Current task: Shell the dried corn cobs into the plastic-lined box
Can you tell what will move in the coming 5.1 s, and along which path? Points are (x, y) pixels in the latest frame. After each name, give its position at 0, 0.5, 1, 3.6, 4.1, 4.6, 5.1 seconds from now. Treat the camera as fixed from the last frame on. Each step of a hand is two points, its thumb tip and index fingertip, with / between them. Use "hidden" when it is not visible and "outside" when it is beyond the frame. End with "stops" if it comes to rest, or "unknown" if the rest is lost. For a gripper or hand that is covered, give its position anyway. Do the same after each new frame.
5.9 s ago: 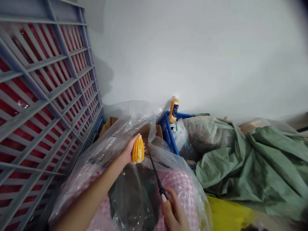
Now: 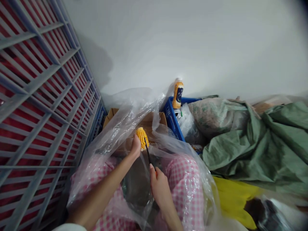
yellow dried corn cob: (142, 138) (142, 138) (141, 138) hidden hidden (115, 108) (126, 105)
orange-handled screwdriver: (150, 162) (149, 160) (149, 159) (151, 153) (148, 154) (159, 148) (164, 152)
right hand: (150, 164)/(150, 177) (150, 162)/(149, 174) (150, 160)/(149, 170) (152, 152)/(151, 165) (149, 149)/(146, 164) (160, 145)/(157, 158) (166, 149)/(165, 163)

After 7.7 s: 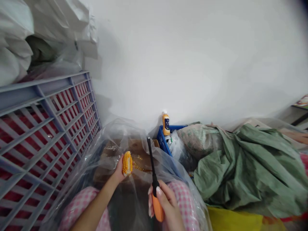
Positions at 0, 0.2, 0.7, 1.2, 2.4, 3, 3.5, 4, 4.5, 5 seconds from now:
orange-handled screwdriver: (155, 182) (158, 191) (158, 199) (159, 207) (152, 175) (150, 176) (149, 177) (145, 184) (140, 190) (140, 188)
right hand: (157, 188)/(148, 196) (160, 190)/(149, 211) unknown

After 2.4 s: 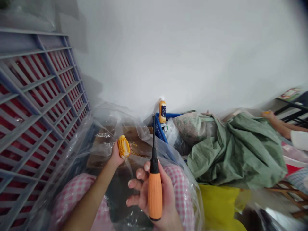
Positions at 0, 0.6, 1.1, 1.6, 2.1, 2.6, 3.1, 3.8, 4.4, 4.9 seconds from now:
orange-handled screwdriver: (154, 164) (151, 164) (150, 164) (144, 170) (138, 175) (137, 173) (134, 171) (130, 169) (130, 161) (151, 158)
left hand: (119, 140)/(128, 140) (119, 140)/(127, 140) (119, 140)/(127, 141) (118, 140)/(128, 138) (123, 138)/(132, 141) (123, 140)/(131, 142) (122, 140)/(127, 146) (115, 144)/(122, 148) (119, 146)/(123, 149) (119, 141)/(128, 143)
right hand: (157, 162)/(146, 170) (153, 160)/(143, 170) (150, 160)/(143, 171) (147, 165)/(135, 180) (137, 177)/(135, 185) (133, 174)/(133, 183) (132, 171)/(131, 180) (130, 164)/(126, 177) (131, 160)/(129, 170) (150, 155)/(151, 166)

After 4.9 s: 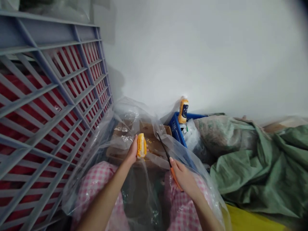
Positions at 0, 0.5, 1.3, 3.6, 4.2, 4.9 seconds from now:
orange-handled screwdriver: (170, 161) (158, 185) (151, 181) (152, 171) (152, 170) (156, 167)
left hand: (136, 136)/(145, 139) (133, 137)/(141, 136) (133, 139)/(141, 140) (130, 140)/(137, 141) (129, 141)/(137, 140) (131, 139)/(138, 139)
right hand: (169, 158)/(169, 170) (157, 185)/(155, 197) (153, 184)/(148, 194) (153, 174)/(152, 181) (152, 173)/(153, 178) (157, 171)/(158, 177)

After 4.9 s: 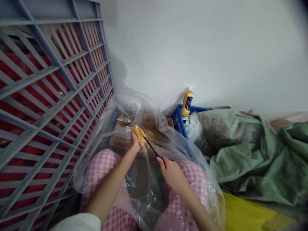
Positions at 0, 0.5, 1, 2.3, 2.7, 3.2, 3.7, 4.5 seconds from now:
right hand: (159, 159)/(159, 165) (155, 157)/(153, 167) (153, 154)/(151, 165) (159, 151)/(159, 161) (156, 152)/(155, 161) (155, 151)/(157, 162) stops

